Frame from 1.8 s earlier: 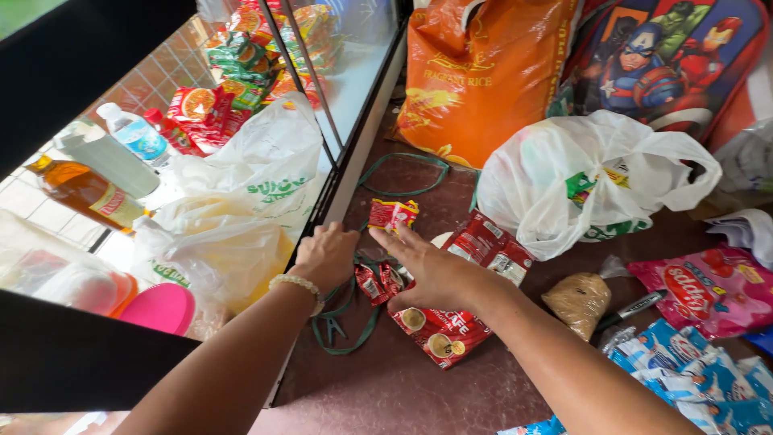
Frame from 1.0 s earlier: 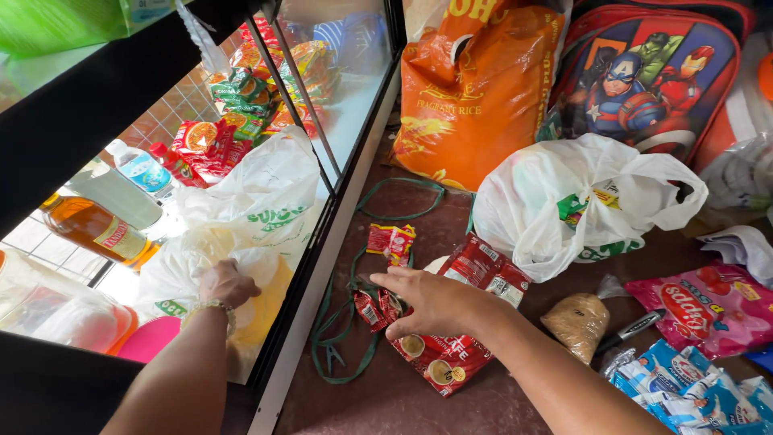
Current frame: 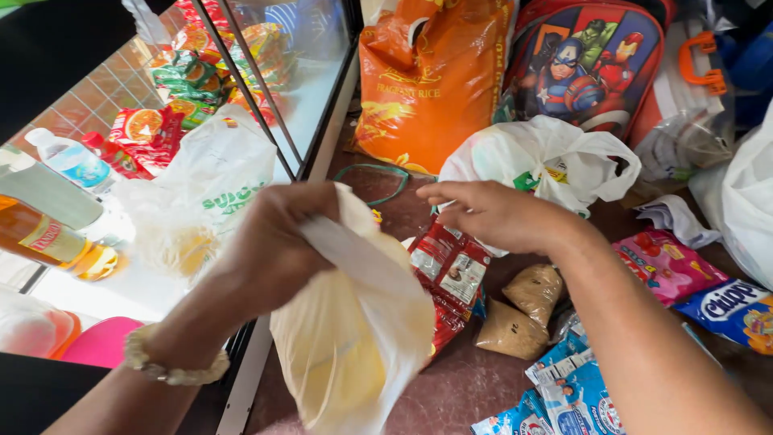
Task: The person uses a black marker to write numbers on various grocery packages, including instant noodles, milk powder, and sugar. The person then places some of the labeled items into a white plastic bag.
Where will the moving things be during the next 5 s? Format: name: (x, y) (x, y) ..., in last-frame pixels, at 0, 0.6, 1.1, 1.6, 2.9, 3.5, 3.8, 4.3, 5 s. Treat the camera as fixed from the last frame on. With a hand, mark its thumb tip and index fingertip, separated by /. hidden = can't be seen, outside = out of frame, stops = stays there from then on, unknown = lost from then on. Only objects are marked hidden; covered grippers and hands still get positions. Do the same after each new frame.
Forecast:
white plastic bag of yellow oil packets: (350, 320) (432, 389) (441, 388) stops
white plastic bag with green lettering: (205, 199) (205, 199) (205, 199) (211, 185) (459, 199) (511, 172) (519, 251) (535, 209) outside
left hand: (347, 253)/(333, 240) (365, 418)/(389, 411) (274, 218)/(276, 202) (242, 180)/(239, 178) (401, 270)/(393, 223) (427, 241)/(444, 159) (420, 300)/(446, 232) (424, 250)/(424, 209) (767, 302)/outside
right hand: (435, 223)/(416, 194) (453, 270)/(446, 239) (417, 294)/(406, 232) (401, 283)/(393, 237) (546, 122)/(513, 119) (627, 143)/(612, 113) (590, 253)/(573, 236) (627, 173)/(595, 158) outside

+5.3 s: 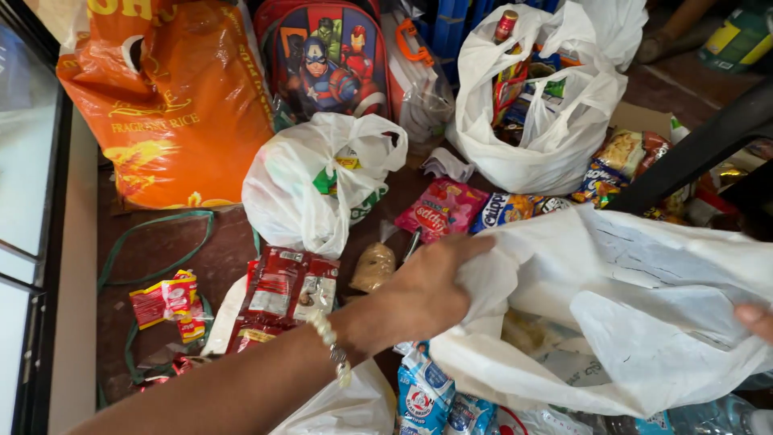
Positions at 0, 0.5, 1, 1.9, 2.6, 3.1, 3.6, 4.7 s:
white plastic bag of yellow oil packets: (348, 405) (348, 405) (348, 405) (348, 405) outside outside outside outside
white plastic bag with green lettering: (610, 314) (550, 312) (516, 336) (408, 350) stops
black marker: (413, 245) (413, 245) (413, 245) (388, 203) (303, 375) (328, 310) outside (330, 389)
black marker cap: hidden hidden hidden (380, 229) hidden hidden hidden (347, 390)
left hand: (455, 288)/(490, 237) (397, 292)/(411, 236) (406, 279)/(406, 270) (234, 351)/(238, 345) outside outside outside outside/(296, 407)
right hand: (660, 318)/(654, 274) (586, 382)/(567, 313) (447, 249)/(450, 219) (372, 212)/(386, 204) (300, 416)/(305, 392) (313, 338)/(313, 333) outside (344, 414)/(351, 385)

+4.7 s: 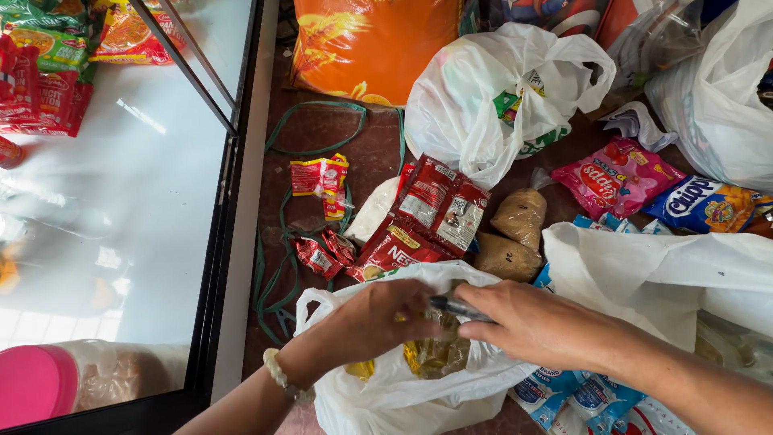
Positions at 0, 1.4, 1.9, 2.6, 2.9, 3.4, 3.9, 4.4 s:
black marker: (457, 308) (286, 159) (434, 258) (430, 251) (445, 263) (410, 239) (422, 243) (357, 187)
black marker cap: (476, 315) (460, 299) (479, 279) (472, 274) (471, 283) (451, 246) (449, 233) (364, 157)
clear packet of yellow oil: hidden hidden hidden hidden hidden hidden (452, 332) (441, 234)
left hand: (428, 335)/(424, 310) (274, 108)/(324, 151) (409, 251)/(417, 248) (445, 272)/(464, 217) (450, 279)/(470, 221) (401, 243)/(414, 227) (425, 263)/(409, 257) (384, 208)/(380, 211)
right hand: (470, 335)/(478, 313) (453, 308)/(475, 340) (452, 297)/(467, 290) (449, 299)/(464, 288) (454, 307)/(470, 302) (451, 305)/(447, 261) (460, 318)/(455, 304) (491, 216)/(491, 184)

